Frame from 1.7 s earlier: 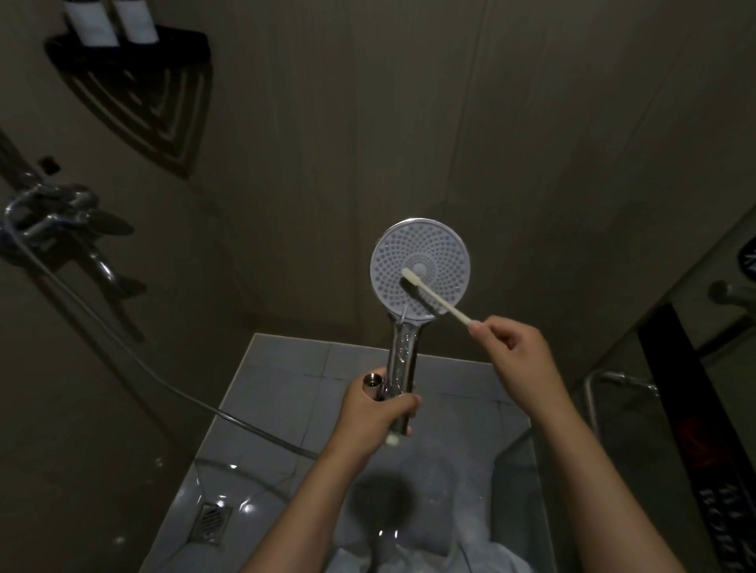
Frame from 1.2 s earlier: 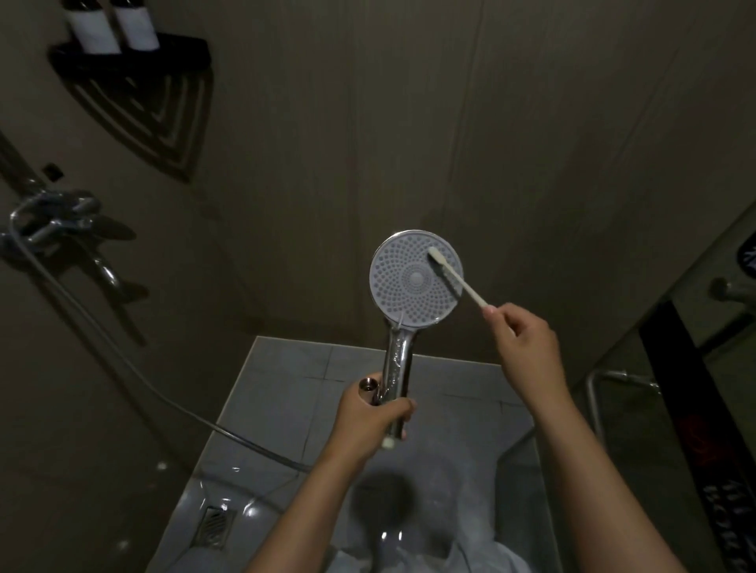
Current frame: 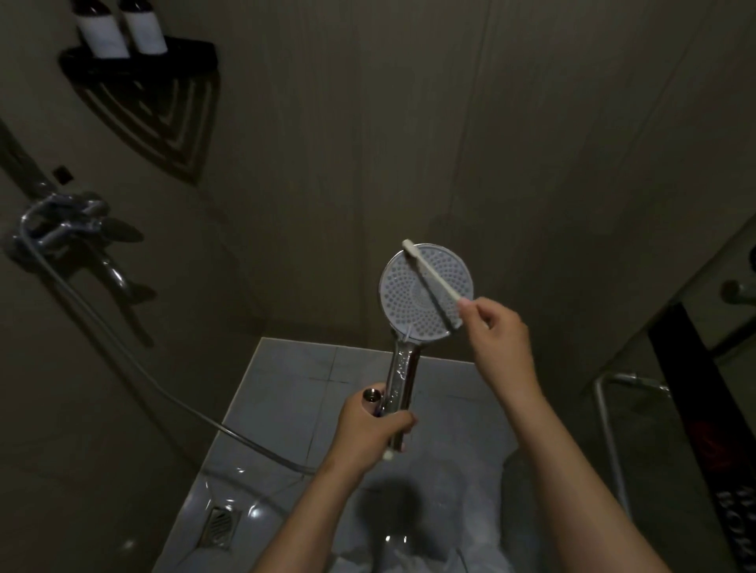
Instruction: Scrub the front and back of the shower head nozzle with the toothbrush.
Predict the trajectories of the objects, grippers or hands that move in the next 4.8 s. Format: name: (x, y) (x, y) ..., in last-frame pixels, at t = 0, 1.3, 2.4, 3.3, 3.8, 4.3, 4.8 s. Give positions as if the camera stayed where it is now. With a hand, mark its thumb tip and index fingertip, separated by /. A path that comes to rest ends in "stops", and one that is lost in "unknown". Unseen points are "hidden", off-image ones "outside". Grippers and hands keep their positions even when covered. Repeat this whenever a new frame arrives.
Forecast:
chrome shower head: (418, 323) (401, 313) (391, 319) (354, 304) (349, 308) (336, 311) (371, 297)
white toothbrush: (436, 275) (429, 330) (418, 296) (412, 289) (395, 269) (416, 281) (430, 293)
metal shower hose: (163, 391) (175, 382) (186, 374) (183, 375) (169, 375) (161, 379) (167, 376)
left hand: (412, 419)/(405, 410) (408, 403)/(403, 394) (390, 381)/(418, 380) (359, 376)/(390, 375) (356, 384)/(383, 392) (343, 379)/(369, 383) (356, 320)/(384, 347)
right hand: (460, 298)/(457, 327) (455, 346)/(469, 373) (444, 312)/(456, 340) (438, 308)/(450, 336) (423, 286)/(445, 313) (434, 306)/(441, 334) (452, 315)/(458, 342)

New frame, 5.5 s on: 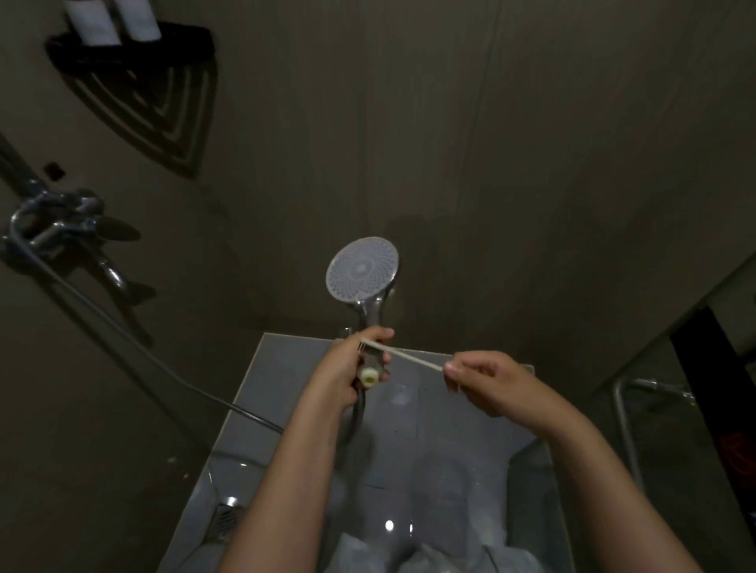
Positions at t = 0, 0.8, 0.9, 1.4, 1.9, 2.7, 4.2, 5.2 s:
chrome shower head: (366, 293) (376, 295) (368, 290) (341, 286) (323, 293) (339, 319) (311, 339) (298, 327)
white toothbrush: (406, 357) (408, 369) (414, 368) (408, 360) (403, 344) (406, 330) (401, 347) (375, 313)
metal shower hose: (183, 382) (180, 390) (181, 385) (191, 388) (183, 399) stops
left hand: (391, 333)/(390, 340) (392, 328)/(392, 339) (388, 318)/(394, 329) (351, 301)/(379, 298) (341, 294)/(349, 303) (361, 315)/(364, 319) (352, 310)/(354, 316) (346, 313)/(339, 328)
right hand: (442, 362)/(453, 394) (441, 374)/(453, 398) (447, 372)/(454, 397) (447, 369)/(453, 397) (439, 363)/(445, 394) (435, 344)/(441, 357) (426, 362)/(431, 383) (412, 333)/(425, 372)

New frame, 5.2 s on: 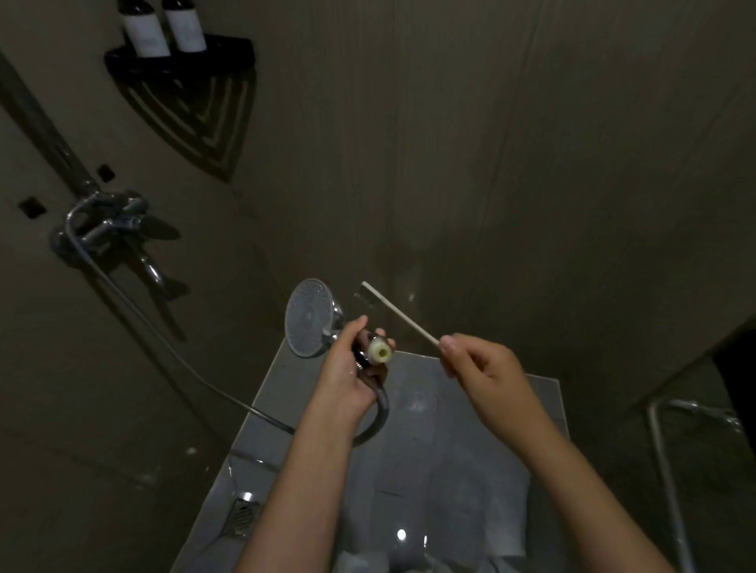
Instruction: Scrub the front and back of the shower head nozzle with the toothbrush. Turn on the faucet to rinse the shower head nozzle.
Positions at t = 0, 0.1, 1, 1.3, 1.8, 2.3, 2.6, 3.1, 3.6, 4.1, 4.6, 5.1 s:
chrome shower head: (327, 327) (317, 319) (269, 285) (250, 277) (209, 291) (197, 301) (215, 308) (212, 331) (207, 327) stops
white toothbrush: (404, 317) (394, 316) (296, 282) (270, 287) (234, 286) (209, 259) (227, 239) (195, 258) (192, 240) stops
chrome faucet lever: (132, 220) (132, 220) (132, 220) (132, 220) (132, 220) (132, 220) (132, 220) (132, 220) (150, 220) (150, 223) stops
metal shower hose: (216, 390) (211, 389) (165, 362) (147, 362) (134, 371) (150, 328) (156, 324) (158, 332) (148, 341) stops
left hand: (374, 316)/(367, 330) (364, 315)/(354, 328) (311, 321)/(320, 320) (294, 329)/(293, 325) (258, 336)/(257, 333) (245, 324)/(240, 324) (252, 322)/(252, 325) (251, 340)/(256, 340) (239, 336)/(239, 340) (238, 333)/(233, 334) stops
right hand: (441, 338)/(452, 378) (430, 335)/(440, 377) (321, 298)/(304, 317) (292, 310)/(279, 325) (251, 308)/(241, 318) (219, 276)/(209, 286) (226, 251)/(220, 253) (186, 259)/(177, 259) (187, 238)/(179, 235) stops

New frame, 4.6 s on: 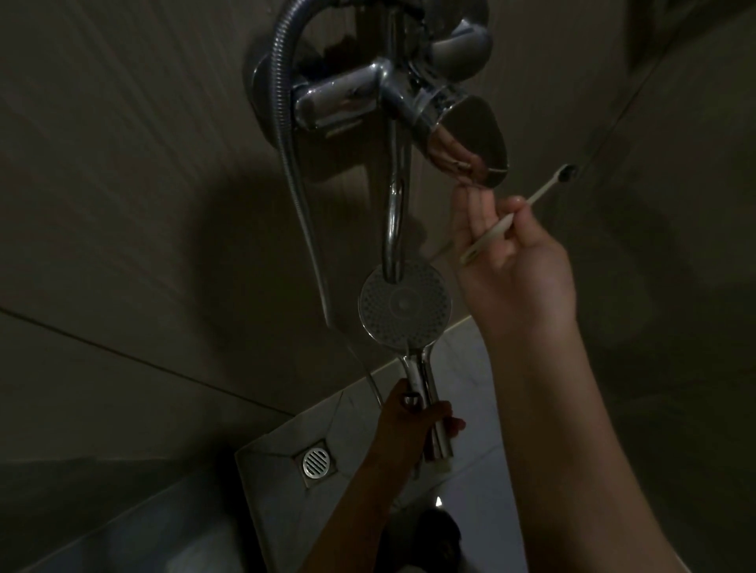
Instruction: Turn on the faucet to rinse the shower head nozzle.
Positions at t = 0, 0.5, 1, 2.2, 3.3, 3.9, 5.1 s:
chrome shower head: (411, 333) (412, 337) (413, 338) (418, 337) (411, 338) (404, 342) (395, 344)
white toothbrush: (516, 213) (518, 213) (516, 213) (520, 217) (468, 304) (393, 340) (398, 346)
left hand: (446, 406)/(436, 380) (448, 410)/(438, 387) (447, 412)/(436, 388) (445, 414)/(423, 386) (444, 413)/(432, 397) (413, 414)/(415, 410) (409, 407)/(403, 403)
right hand: (508, 202)/(498, 195) (510, 204)/(499, 193) (510, 200)/(503, 195) (515, 202)/(507, 197) (456, 306)/(438, 303) (419, 360)/(404, 358) (422, 365)/(421, 376)

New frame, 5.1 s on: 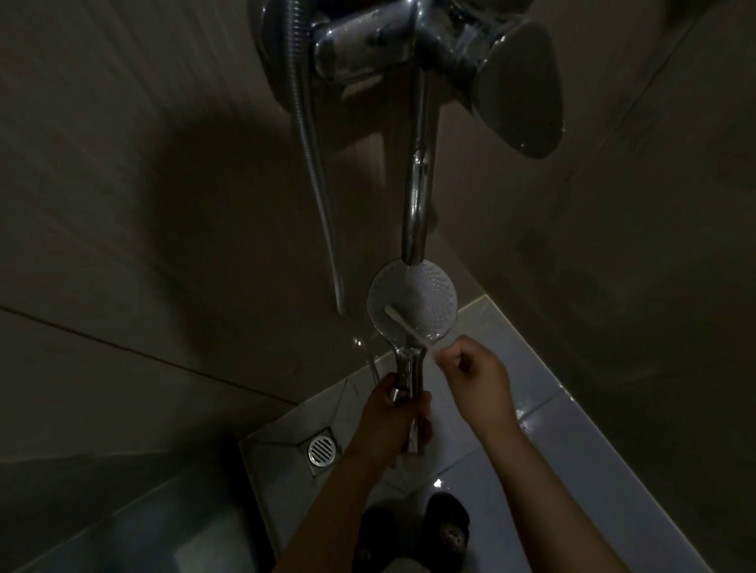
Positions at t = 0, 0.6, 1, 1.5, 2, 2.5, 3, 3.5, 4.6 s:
chrome shower head: (411, 331) (414, 324) (405, 310) (400, 314) (384, 311) (386, 311) (389, 312) (395, 320) (411, 309)
white toothbrush: (415, 333) (481, 317) (495, 297) (446, 314) (444, 299) (449, 305) (450, 286) (453, 293) (464, 301)
left hand: (427, 397)/(421, 393) (418, 397)/(408, 380) (384, 390)/(377, 357) (360, 387)/(355, 367) (351, 389)/(346, 366) (354, 382)/(352, 366) (352, 383)/(350, 365) (353, 388)/(352, 370) (418, 369)/(425, 360)
right hand: (440, 353)/(440, 365) (494, 349)/(486, 353) (509, 333)/(499, 339) (473, 334)/(476, 351) (467, 314)/(476, 337) (468, 321)/(478, 345) (466, 297)/(471, 315) (471, 310)/(478, 325) (489, 320)/(498, 344)

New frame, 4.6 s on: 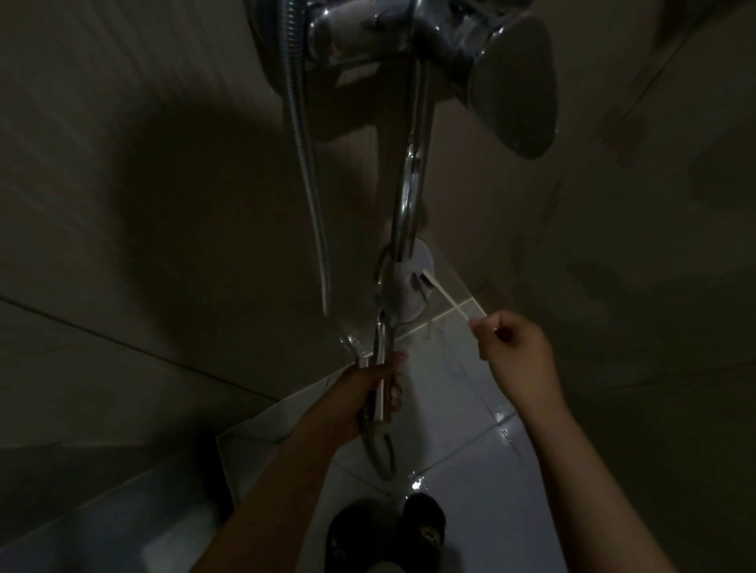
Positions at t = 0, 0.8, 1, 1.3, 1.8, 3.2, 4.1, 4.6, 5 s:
chrome shower head: (397, 306) (376, 325) (388, 305) (419, 325) (379, 324) (401, 336) (390, 320) stops
white toothbrush: (450, 300) (490, 293) (489, 294) (493, 296) (480, 305) (433, 304) (453, 310) (420, 309) (491, 305)
left hand: (402, 367)/(409, 359) (374, 386)/(394, 378) (385, 363)/(402, 355) (410, 384)/(425, 379) (378, 388)/(396, 378) (398, 397)/(408, 386) (390, 378)/(404, 367) (394, 382)/(405, 372) (396, 382)/(407, 373)
right hand: (474, 320)/(482, 345) (511, 323)/(500, 328) (510, 323)/(501, 328) (514, 327)/(505, 329) (499, 334)/(491, 339) (449, 325)/(447, 334) (467, 340)/(470, 353) (433, 329)/(433, 338) (500, 336)/(495, 341)

